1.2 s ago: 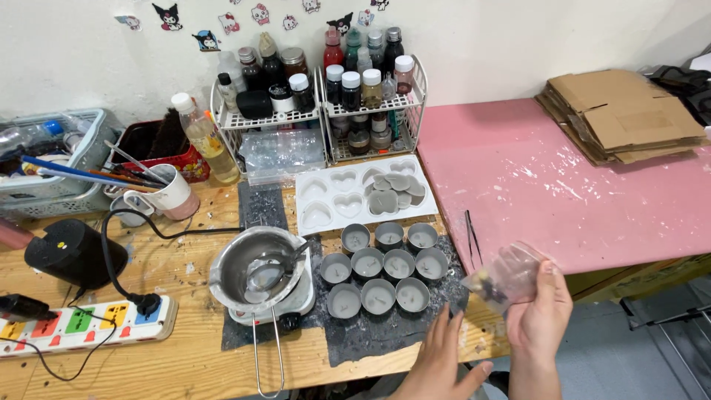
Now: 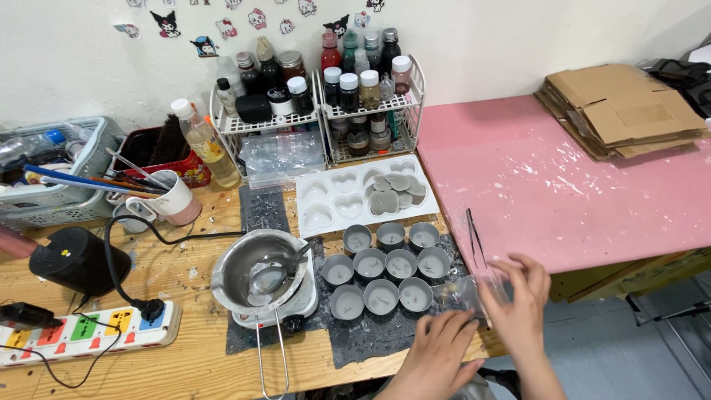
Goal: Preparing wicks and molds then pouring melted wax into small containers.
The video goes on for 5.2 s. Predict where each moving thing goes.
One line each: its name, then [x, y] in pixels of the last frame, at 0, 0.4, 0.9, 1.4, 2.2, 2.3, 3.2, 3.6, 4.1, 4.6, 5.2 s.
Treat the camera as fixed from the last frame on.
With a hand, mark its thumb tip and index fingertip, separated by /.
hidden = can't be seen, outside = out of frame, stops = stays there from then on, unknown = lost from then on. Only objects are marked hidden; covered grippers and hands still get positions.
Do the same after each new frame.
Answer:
bunch of flat grey wax petals: [384, 202] [384, 202] [382, 202] [384, 220] [385, 226] [385, 227] [387, 231] [388, 232] [392, 228] [392, 231] [405, 257]
left hand: [481, 367]/[472, 322] [479, 355]/[469, 314] [417, 260]/[407, 239] [392, 235]/[385, 203] [393, 238]/[382, 225] [395, 238]/[382, 216] [387, 232]/[377, 210] [380, 228]/[375, 211] [385, 231]/[379, 217] [377, 228]/[375, 218] [405, 253]/[391, 257]
right hand: [482, 284]/[494, 263] [392, 214]/[395, 192] [384, 205]/[387, 195] [405, 226]/[403, 216] [403, 233]/[400, 223] [403, 232]/[400, 224] [401, 238]/[400, 228] [400, 239]/[399, 228] [408, 231]/[407, 223] [408, 234]/[408, 222] [409, 242]/[416, 258]

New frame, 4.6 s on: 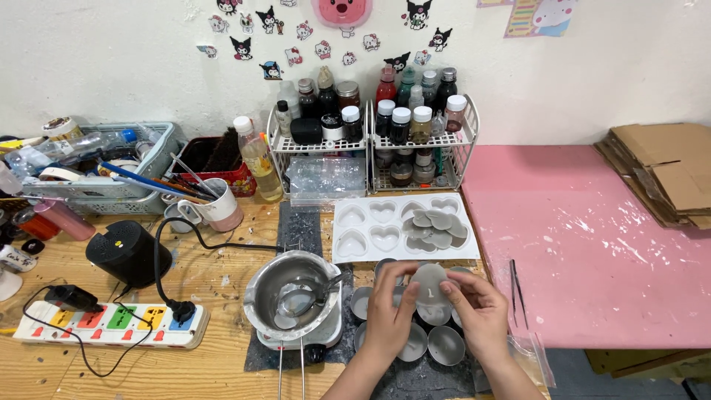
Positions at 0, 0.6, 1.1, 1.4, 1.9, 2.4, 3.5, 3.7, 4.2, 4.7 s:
bunch of flat grey wax petals: [431, 283] [441, 313] [432, 314] [429, 316] [435, 315] [441, 311] [444, 311] [445, 309] [449, 300] [448, 295]
left hand: [417, 282]/[415, 269] [444, 313]/[427, 312] [438, 310]/[421, 310] [430, 306]/[421, 310] [430, 298]/[425, 306] [430, 296]/[423, 309] [435, 302]/[428, 303] [435, 297]/[429, 299] [431, 295]/[427, 297] [431, 299]/[428, 291]
right hand: [447, 288]/[448, 274] [447, 296]/[452, 313] [438, 299]/[438, 306] [432, 312]/[429, 325] [442, 302]/[441, 317] [452, 290]/[455, 314] [439, 306]/[442, 316] [444, 299]/[452, 313] [464, 286]/[451, 284] [469, 291]/[455, 289]

